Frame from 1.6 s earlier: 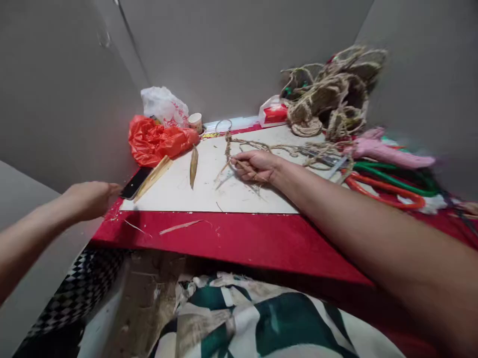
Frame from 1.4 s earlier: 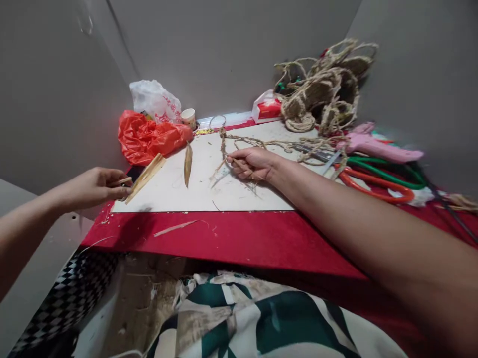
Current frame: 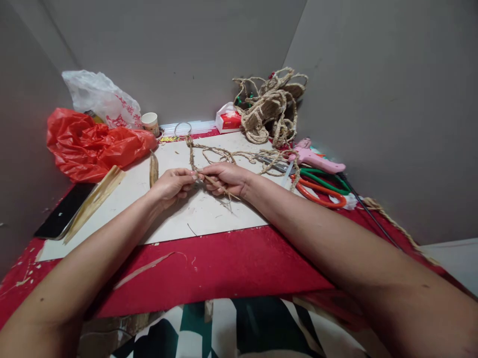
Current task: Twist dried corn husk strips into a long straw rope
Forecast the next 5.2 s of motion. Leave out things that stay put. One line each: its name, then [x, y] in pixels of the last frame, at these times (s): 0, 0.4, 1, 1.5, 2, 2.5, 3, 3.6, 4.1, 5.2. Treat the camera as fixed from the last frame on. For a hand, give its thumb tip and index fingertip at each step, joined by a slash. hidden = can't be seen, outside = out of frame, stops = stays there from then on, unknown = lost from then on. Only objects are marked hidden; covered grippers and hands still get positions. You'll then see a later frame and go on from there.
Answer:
left hand: [201, 179]/[196, 178] [197, 178]/[193, 185] [195, 181]/[194, 182] [201, 179]/[193, 182] [202, 183]/[195, 185] [202, 183]/[197, 186] [200, 184]/[196, 184] [199, 183]/[195, 182] [199, 181]/[195, 181] [199, 190]/[201, 187]
right hand: [197, 174]/[206, 177] [198, 176]/[203, 180] [197, 177]/[202, 181] [198, 180]/[203, 186] [203, 186]/[210, 191] [207, 182]/[210, 192] [199, 190]/[200, 193] [180, 209]/[190, 213] [190, 177]/[197, 190] [193, 183]/[201, 185]

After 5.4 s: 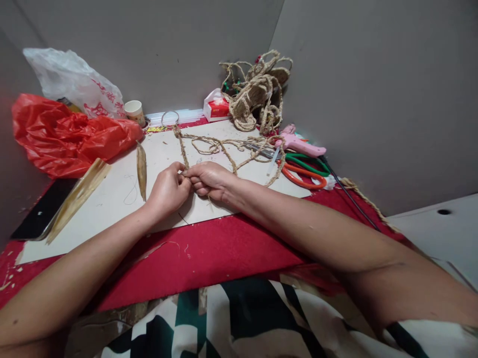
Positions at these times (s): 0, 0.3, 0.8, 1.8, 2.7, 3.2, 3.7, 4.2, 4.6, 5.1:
narrow brown corn husk: [141, 170] [141, 170] [141, 170] [141, 170] [141, 170] [141, 170] [141, 170] [140, 172] [140, 173] [154, 181]
left hand: [190, 184]/[192, 175] [177, 167]/[180, 165] [187, 172]/[186, 181] [190, 177]/[185, 183] [193, 172]/[186, 179] [190, 178]/[189, 184] [194, 191]/[192, 186] [171, 154]/[165, 169] [135, 160]/[128, 165] [155, 164]/[157, 149]
right hand: [183, 177]/[191, 176] [183, 175]/[183, 176] [189, 178]/[189, 182] [193, 180]/[192, 192] [188, 162]/[194, 175] [187, 175]/[196, 180] [188, 177]/[198, 181] [189, 175]/[192, 176] [188, 174]/[191, 177] [185, 173]/[188, 176]

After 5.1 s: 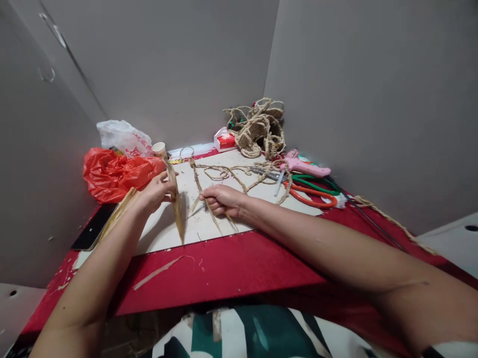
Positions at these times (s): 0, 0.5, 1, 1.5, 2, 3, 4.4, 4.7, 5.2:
braided corn husk rope: [199, 186] [198, 186] [197, 179] [194, 173] [193, 175] [199, 185] stops
narrow brown corn husk: [176, 202] [194, 219] [192, 222] [194, 222] [194, 223] [60, 130] [109, 217] stops
left hand: [177, 189]/[179, 177] [201, 198]/[200, 200] [202, 202]/[200, 204] [200, 196]/[195, 200] [199, 199]/[196, 202] [75, 139]/[74, 143] [198, 198]/[195, 198] [198, 196]/[193, 196] [201, 196]/[199, 199]

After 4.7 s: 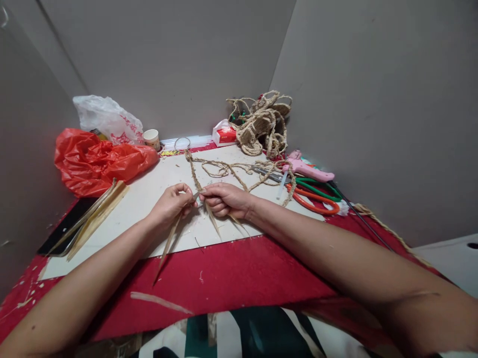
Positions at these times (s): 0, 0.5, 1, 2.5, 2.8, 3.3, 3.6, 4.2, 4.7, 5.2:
left hand: [197, 196]/[191, 196] [200, 196]/[198, 199] [199, 198]/[197, 203] [201, 203]/[200, 207] [201, 202]/[199, 207] [203, 200]/[194, 207] [201, 198]/[195, 204] [203, 198]/[201, 203] [199, 205]/[201, 213] [202, 213]/[209, 211]
right hand: [200, 194]/[203, 199] [199, 195]/[205, 202] [203, 197]/[208, 200] [203, 204]/[204, 208] [205, 202]/[211, 210] [200, 209]/[203, 219] [196, 202]/[203, 214] [199, 195]/[211, 203] [199, 201]/[206, 206] [199, 206]/[208, 207]

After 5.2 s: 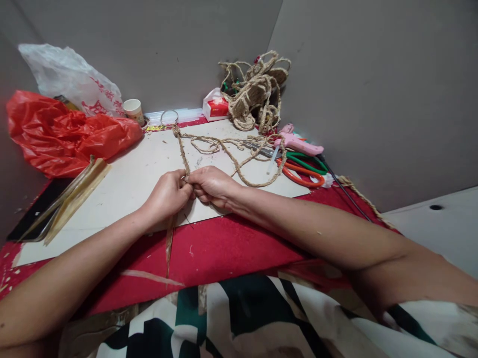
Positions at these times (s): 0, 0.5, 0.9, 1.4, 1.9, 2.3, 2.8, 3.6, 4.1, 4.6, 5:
narrow brown corn husk: [61, 198] [61, 198] [61, 198] [61, 198] [61, 198] [61, 198] [61, 198] [61, 198] [61, 198] [61, 198] [71, 192]
left hand: [190, 189]/[197, 187] [184, 173]/[187, 172] [188, 178]/[188, 185] [190, 179]/[183, 185] [192, 178]/[189, 188] [195, 177]/[188, 184] [193, 175]/[188, 183] [194, 189]/[202, 189] [182, 177]/[185, 180] [187, 182]/[184, 191] [114, 162]/[116, 164]
right hand: [186, 183]/[196, 183] [188, 179]/[194, 180] [190, 180]/[196, 185] [190, 182]/[198, 190] [192, 183]/[193, 193] [187, 209]/[195, 219] [182, 171]/[191, 185] [188, 181]/[202, 183] [188, 181]/[187, 185] [190, 182]/[193, 185] [188, 183]/[192, 186]

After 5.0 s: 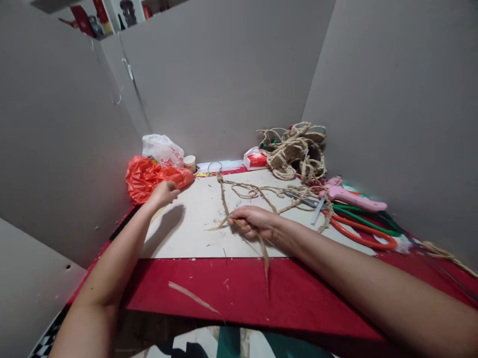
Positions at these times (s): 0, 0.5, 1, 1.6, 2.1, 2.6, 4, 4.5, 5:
braided corn husk rope: [226, 209] [225, 208] [227, 207] [227, 208] [229, 197] [229, 194] [222, 201] stops
narrow brown corn husk: [149, 211] [156, 207] [148, 220] [174, 205] stops
wide pale yellow corn husk: [148, 219] [144, 221] [146, 218] [148, 218] [193, 226] [211, 228] [155, 171] [155, 196] [155, 196]
left hand: [178, 194]/[179, 196] [158, 203]/[154, 202] [156, 189]/[155, 192] [162, 193]/[158, 192] [211, 200]/[208, 199] [224, 210]/[223, 207] [160, 185]/[153, 181] [227, 207]/[221, 214] [229, 210]/[220, 216]
right hand: [230, 217]/[233, 220] [228, 220]/[234, 222] [227, 220]/[234, 222] [228, 220]/[234, 222] [222, 209]/[224, 215] [219, 207]/[224, 217] [219, 213]/[222, 218] [219, 215]/[215, 220] [221, 213]/[224, 226]

